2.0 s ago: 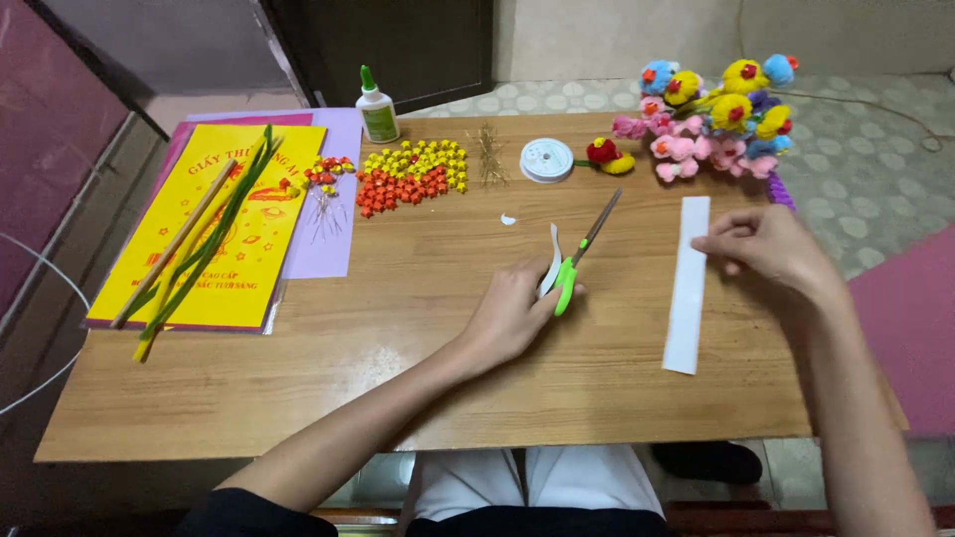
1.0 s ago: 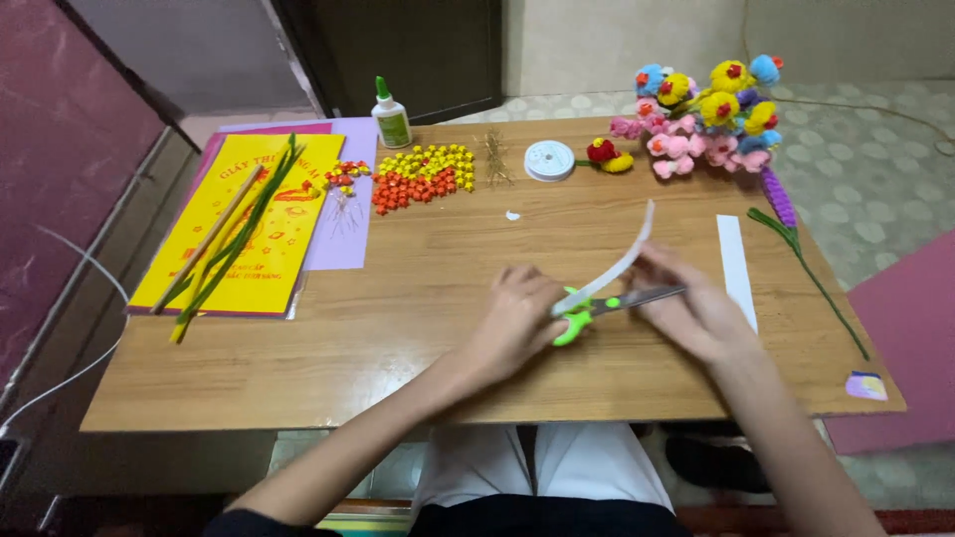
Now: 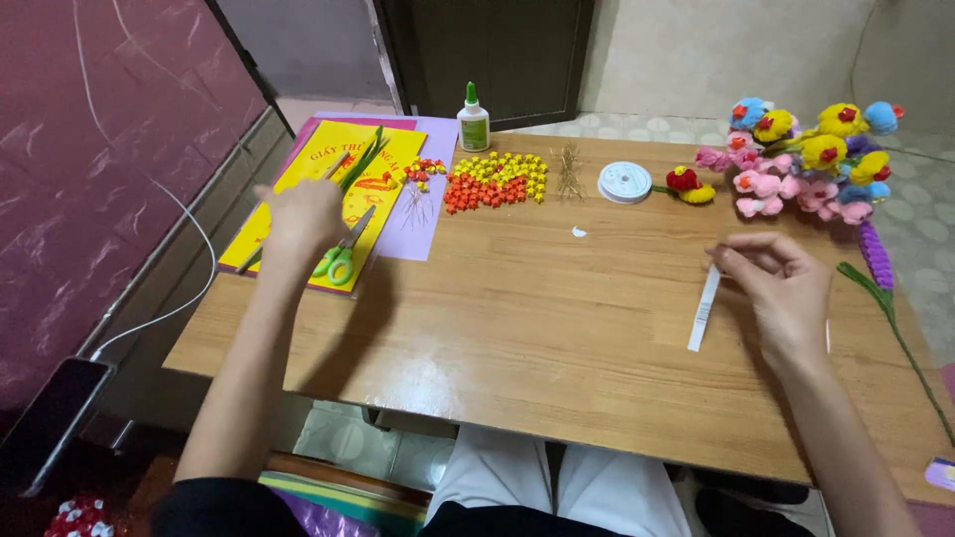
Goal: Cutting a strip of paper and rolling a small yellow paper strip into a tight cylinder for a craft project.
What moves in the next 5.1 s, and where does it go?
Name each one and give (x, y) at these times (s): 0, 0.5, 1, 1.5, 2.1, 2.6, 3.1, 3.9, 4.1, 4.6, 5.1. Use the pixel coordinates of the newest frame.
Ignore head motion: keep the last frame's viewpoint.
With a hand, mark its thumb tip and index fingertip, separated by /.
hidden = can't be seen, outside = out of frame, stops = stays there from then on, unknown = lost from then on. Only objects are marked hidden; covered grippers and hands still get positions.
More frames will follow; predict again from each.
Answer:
narrow yellow paper strip with white back: (710, 286) (674, 227) (659, 251) (658, 260) (657, 274) (660, 273) (653, 275) (635, 265) (637, 261) (645, 252) (645, 248)
left hand: (343, 230)/(329, 223) (630, 219)/(617, 243) (634, 243)/(636, 239) (649, 267)/(649, 256) (638, 259)/(634, 250) (642, 259)/(637, 254) (642, 258)/(641, 244) (639, 274)/(628, 270) (625, 239)/(620, 264) (635, 253)/(634, 247) (639, 249)/(636, 251)
right hand: (716, 252)/(726, 241) (690, 230)/(692, 216) (660, 244)/(663, 234) (652, 268)/(643, 262) (650, 250)/(637, 258) (652, 252)/(648, 253) (648, 253)/(639, 259) (646, 274)/(646, 264) (645, 268)/(644, 264) (656, 259)/(655, 259) (659, 258)/(658, 254)

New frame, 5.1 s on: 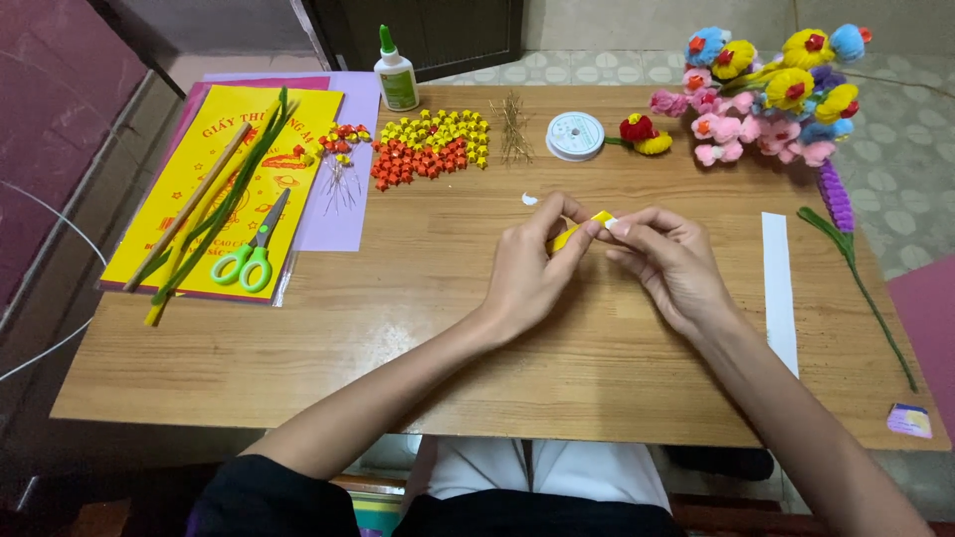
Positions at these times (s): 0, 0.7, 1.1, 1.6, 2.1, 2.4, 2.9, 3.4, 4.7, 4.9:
narrow yellow paper strip with white back: (600, 221) (609, 225) (606, 229) (603, 235) (557, 328) (584, 260) (607, 261) (601, 249) (604, 264) (605, 257)
left hand: (592, 226)/(590, 228) (601, 218)/(611, 219) (596, 221)/(608, 211) (596, 251)/(613, 225) (597, 235)/(603, 228) (596, 227)/(595, 214) (600, 219)/(593, 212) (599, 229)/(591, 222) (589, 232)/(584, 225) (594, 236)/(589, 231)
right hand: (616, 230)/(615, 224) (622, 234)/(625, 229) (616, 241)/(621, 237) (628, 238)/(626, 239) (620, 233)/(610, 233) (621, 228)/(609, 215) stops

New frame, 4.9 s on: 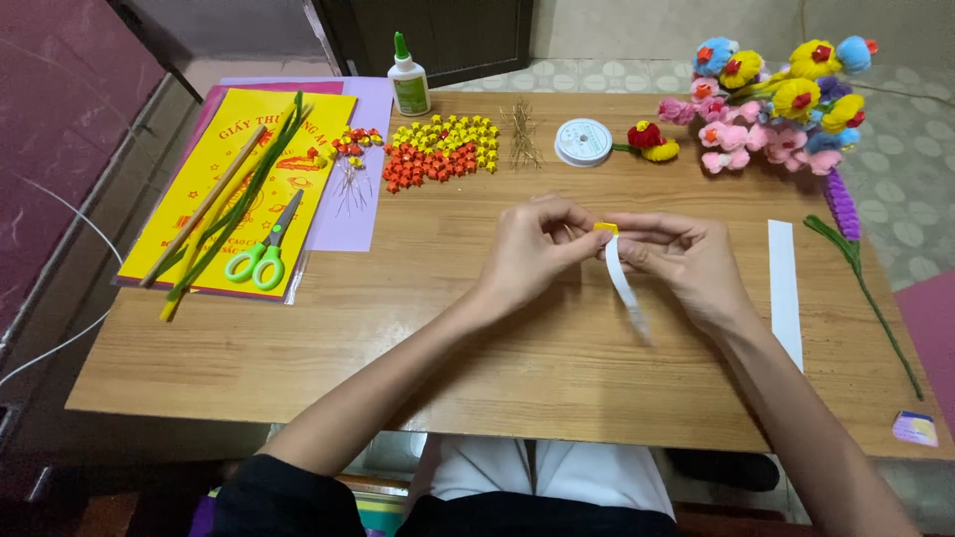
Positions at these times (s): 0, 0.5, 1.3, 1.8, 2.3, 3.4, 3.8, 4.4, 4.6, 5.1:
narrow yellow paper strip with white back: (613, 260) (598, 248) (587, 208) (578, 213) (572, 222) (576, 231) (575, 224) stops
left hand: (603, 238)/(598, 233) (605, 245)/(610, 225) (610, 227)/(609, 236) (617, 232)/(606, 228) (606, 230)/(603, 228) (622, 245)/(618, 240) (612, 235)/(607, 228) (609, 229)/(608, 235) (613, 232)/(609, 238) (618, 235)/(613, 229)
right hand: (612, 246)/(611, 216) (619, 234)/(622, 211) (634, 232)/(622, 218) (627, 230)/(620, 223) (617, 240)/(621, 220) (625, 236)/(617, 220) stops

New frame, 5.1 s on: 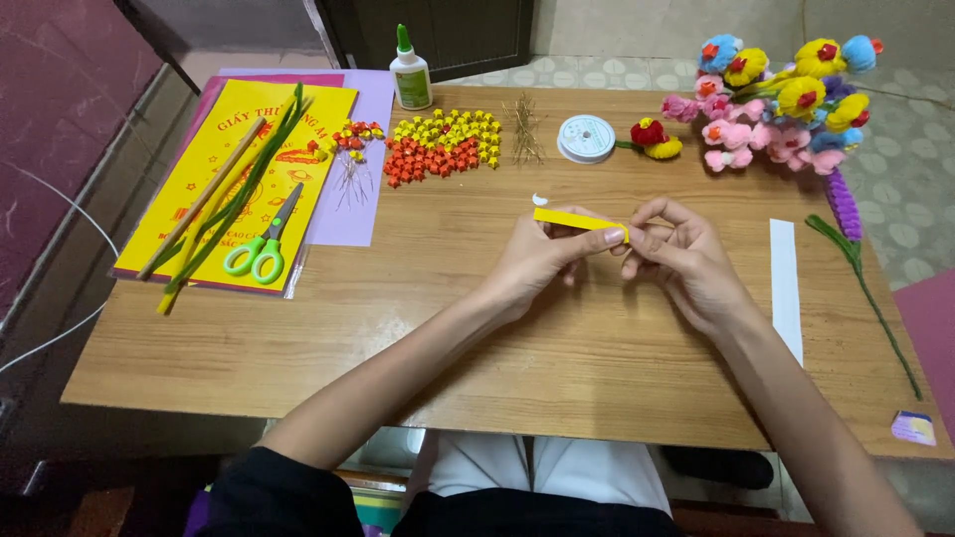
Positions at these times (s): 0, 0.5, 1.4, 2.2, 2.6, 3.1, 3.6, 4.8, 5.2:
narrow yellow paper strip with white back: (588, 222) (587, 221) (594, 225) (599, 220) (601, 224) (603, 226) (599, 225) (612, 237) (612, 229)
left hand: (625, 232)/(620, 227) (619, 228)/(614, 225) (620, 239)/(612, 248) (617, 223)/(607, 237) (623, 219)/(614, 246) (625, 237)/(617, 227) (626, 229)/(617, 219) (628, 250)/(622, 243) (618, 239)/(606, 236)
right hand: (631, 231)/(632, 221) (629, 226)/(626, 217) (625, 231)/(626, 224) (627, 229)/(615, 209) (628, 233)/(615, 214) (623, 235)/(611, 213) (629, 228)/(620, 218) (624, 234)/(616, 229) (631, 226)/(607, 217)

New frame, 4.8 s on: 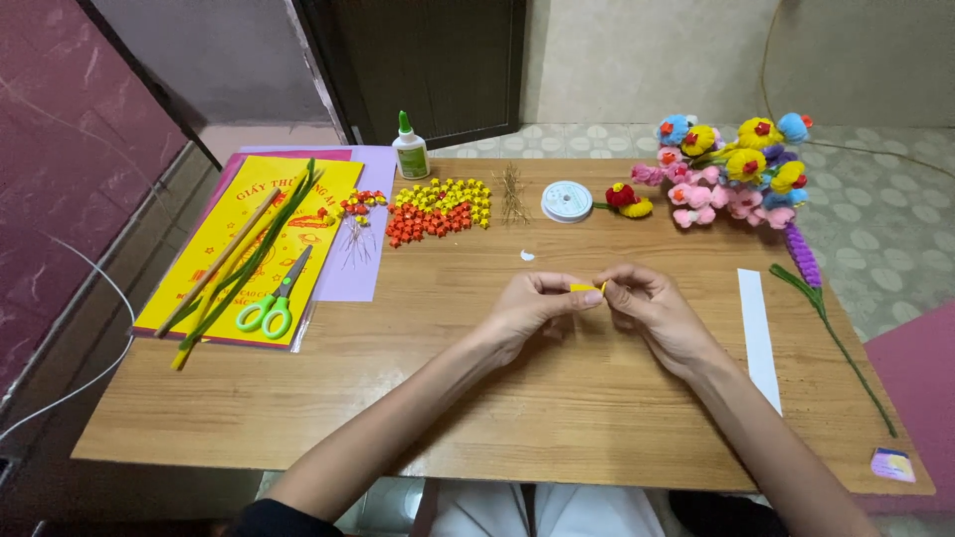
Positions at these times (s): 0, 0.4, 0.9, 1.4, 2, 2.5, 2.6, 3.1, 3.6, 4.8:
left hand: (606, 299)/(601, 293) (597, 290)/(587, 287) (592, 285)/(587, 286) (594, 281)/(591, 283) (602, 297)/(595, 286) (599, 286)/(590, 278) (601, 288)/(591, 280) (580, 289)/(597, 285) stops

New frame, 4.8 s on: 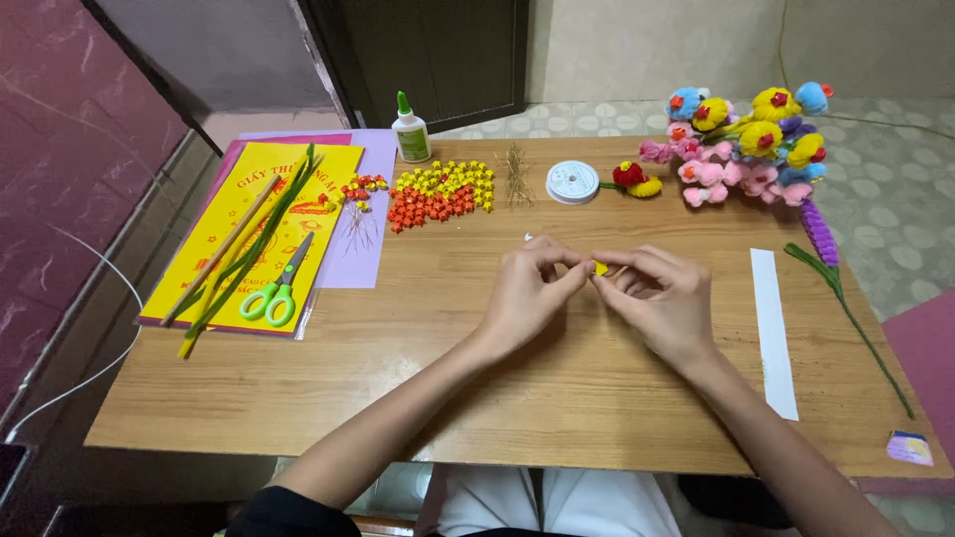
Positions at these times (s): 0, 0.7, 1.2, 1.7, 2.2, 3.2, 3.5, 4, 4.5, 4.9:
left hand: (584, 269)/(592, 265) (583, 264)/(590, 262) (590, 264)/(597, 257) (590, 269)/(595, 266) (587, 273)/(591, 273) (584, 262)/(589, 241) (595, 264)/(598, 257) (594, 266)/(592, 268) (592, 265)/(589, 266) (594, 259)/(591, 260)

